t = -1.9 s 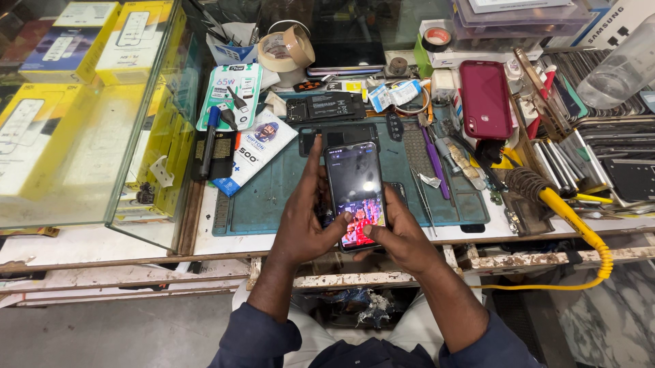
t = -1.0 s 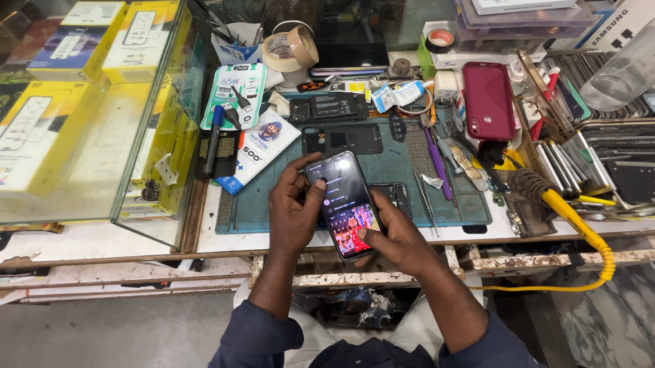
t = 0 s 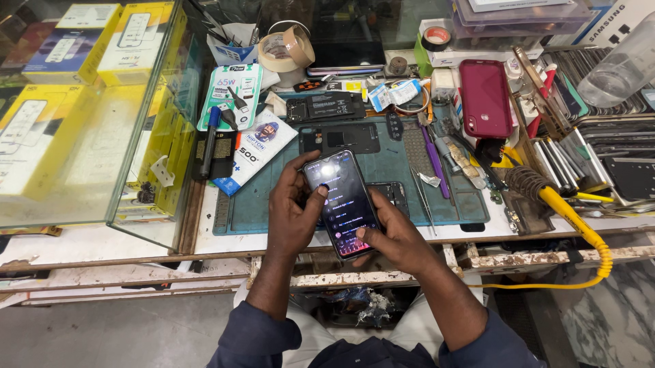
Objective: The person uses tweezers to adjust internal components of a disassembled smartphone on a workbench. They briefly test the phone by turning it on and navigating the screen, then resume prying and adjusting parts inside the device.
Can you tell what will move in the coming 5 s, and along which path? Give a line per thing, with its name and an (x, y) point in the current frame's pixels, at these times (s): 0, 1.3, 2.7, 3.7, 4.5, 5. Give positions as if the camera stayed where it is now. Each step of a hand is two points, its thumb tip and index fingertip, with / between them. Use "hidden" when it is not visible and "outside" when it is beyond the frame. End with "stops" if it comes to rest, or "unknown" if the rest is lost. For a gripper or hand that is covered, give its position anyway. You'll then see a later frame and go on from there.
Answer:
black smartphone with lit screen: (344, 204) (347, 202) (77, 143) (6, 106) hidden hidden
metal tweezers: (421, 195) (421, 195) (421, 195) (431, 180) (460, 221) (449, 225)
left hand: (324, 188)/(316, 153) (330, 193)/(313, 143) outside/(16, 181) outside (399, 224)/(379, 175) (399, 223)/(379, 177)
right hand: (358, 230)/(353, 190) (365, 223)/(354, 189) (385, 204)/(353, 208) (435, 204)/(440, 186) (432, 207)/(438, 198) (426, 211)/(437, 210)

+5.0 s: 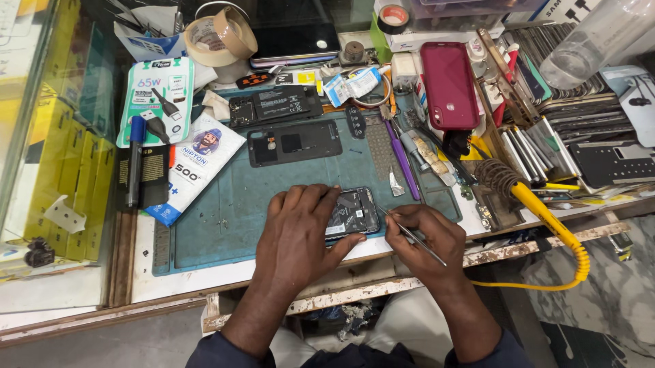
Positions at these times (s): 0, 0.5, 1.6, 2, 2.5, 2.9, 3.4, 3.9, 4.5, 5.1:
opened blue-edged phone with exposed internals: (337, 215) (338, 210) (341, 217) (343, 220) (350, 229) (347, 234) (348, 236) (344, 235) (342, 236) (310, 222)
metal tweezers: (412, 236) (398, 233) (404, 231) (400, 231) (411, 218) (421, 222) (426, 222) (430, 221) (426, 209) (382, 217)
left hand: (360, 240)/(333, 189) (363, 241)/(335, 189) (363, 242)/(338, 191) (363, 244)/(339, 191) (364, 245)/(340, 194) (356, 248)/(342, 194) (338, 245)/(345, 192) (312, 241)/(342, 191) (319, 241)/(340, 190) (357, 237)/(332, 188)
right hand: (388, 221)/(399, 219) (381, 217)/(389, 214) (383, 215)/(387, 209) (380, 214)/(386, 211) (382, 204)/(391, 204) (391, 208)/(398, 207) (398, 211)/(404, 205) (402, 215)/(403, 197) (409, 227)/(421, 179) (390, 227)/(384, 207)

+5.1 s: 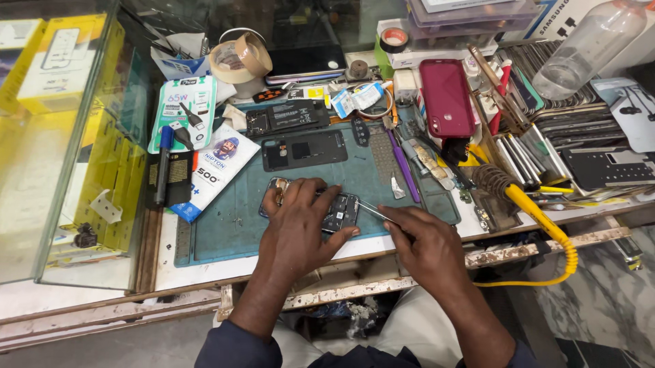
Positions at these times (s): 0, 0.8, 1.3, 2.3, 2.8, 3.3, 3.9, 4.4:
metal tweezers: (380, 215) (364, 205) (368, 204) (382, 216) stops
left hand: (357, 233)/(335, 189) (355, 233)/(332, 189) (354, 233)/(331, 191) (346, 196)/(348, 197) (343, 194)/(346, 195) (344, 194)/(345, 194) (344, 193)/(344, 193) (350, 197)/(348, 196)
right hand: (387, 225)/(382, 206) (375, 223)/(369, 211) (376, 216)/(370, 207) (382, 222)/(376, 206) (378, 222)/(373, 205) (378, 219)/(371, 206) (379, 218)/(374, 204) (381, 219)/(375, 204)

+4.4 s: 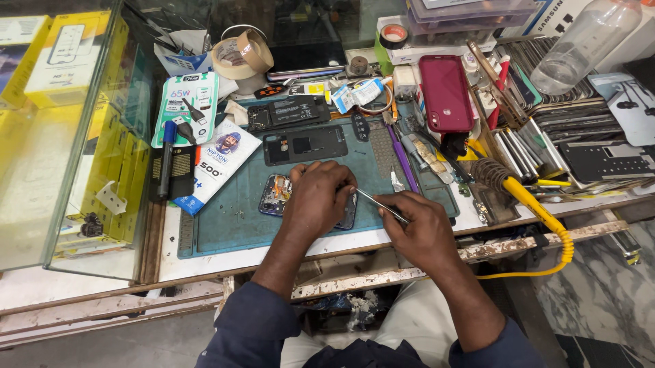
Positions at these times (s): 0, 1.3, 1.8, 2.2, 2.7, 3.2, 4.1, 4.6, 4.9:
opened blue-edged phone with exposed internals: (306, 201) (307, 202) (308, 202) (306, 202) (306, 202) (313, 208) (313, 208) (310, 207) (328, 200)
left hand: (352, 190)/(350, 189) (337, 183)/(343, 182) (335, 173)/(340, 176) (339, 175)/(337, 178) (342, 177)/(341, 179) (325, 170)/(318, 180) (248, 218)/(227, 193) (365, 233)/(278, 161) (360, 225)/(296, 147)
right hand: (383, 212)/(377, 196) (384, 215)/(376, 198) (384, 213)/(379, 194) (385, 216)/(378, 200) (380, 210)/(374, 196) (387, 210)/(385, 190) (382, 213)/(381, 194) (380, 210)/(374, 193) (396, 211)/(389, 195)

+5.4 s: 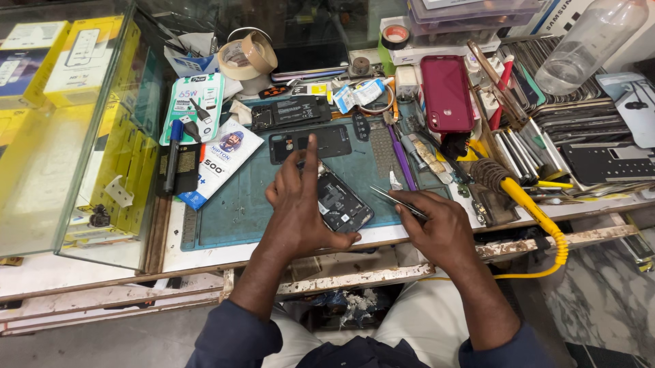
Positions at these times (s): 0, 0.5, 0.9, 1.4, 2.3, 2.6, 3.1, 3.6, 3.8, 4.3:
metal tweezers: (399, 202) (404, 226) (393, 229) (390, 225) (385, 219) (388, 222) (408, 237) (392, 225) (387, 222) (396, 223)
left hand: (353, 244)/(310, 137) (362, 257)/(323, 146) (372, 254)/(322, 150) (368, 249)/(322, 151) (366, 251)/(326, 153) stops
right hand: (398, 209)/(395, 193) (405, 233)/(400, 214) (406, 250)/(398, 230) (404, 252)/(396, 227) (399, 247)/(389, 219) (398, 244)/(389, 220) (404, 242)/(397, 223) (405, 250)/(397, 226) (403, 248)/(395, 224) (407, 240)/(397, 217)

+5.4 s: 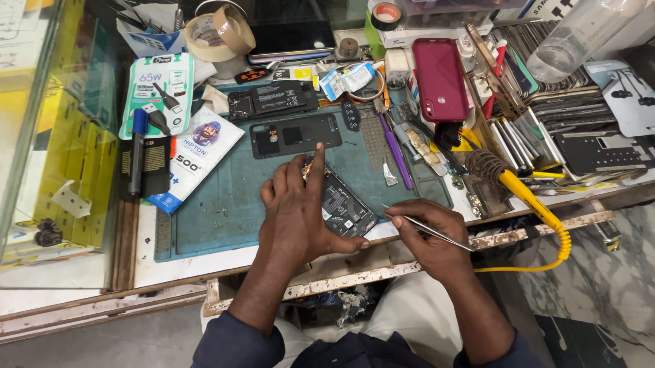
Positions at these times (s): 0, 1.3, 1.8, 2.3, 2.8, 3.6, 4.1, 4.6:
metal tweezers: (430, 229) (417, 242) (423, 234) (420, 236) (417, 243) (424, 235) (422, 235) (417, 245)
right hand: (395, 219)/(394, 209) (386, 228)/(384, 214) (391, 222)/(389, 211) (389, 225)/(387, 212) (387, 227)/(385, 213) (389, 226)/(392, 214) (388, 225)/(391, 214) (384, 227)/(385, 221)

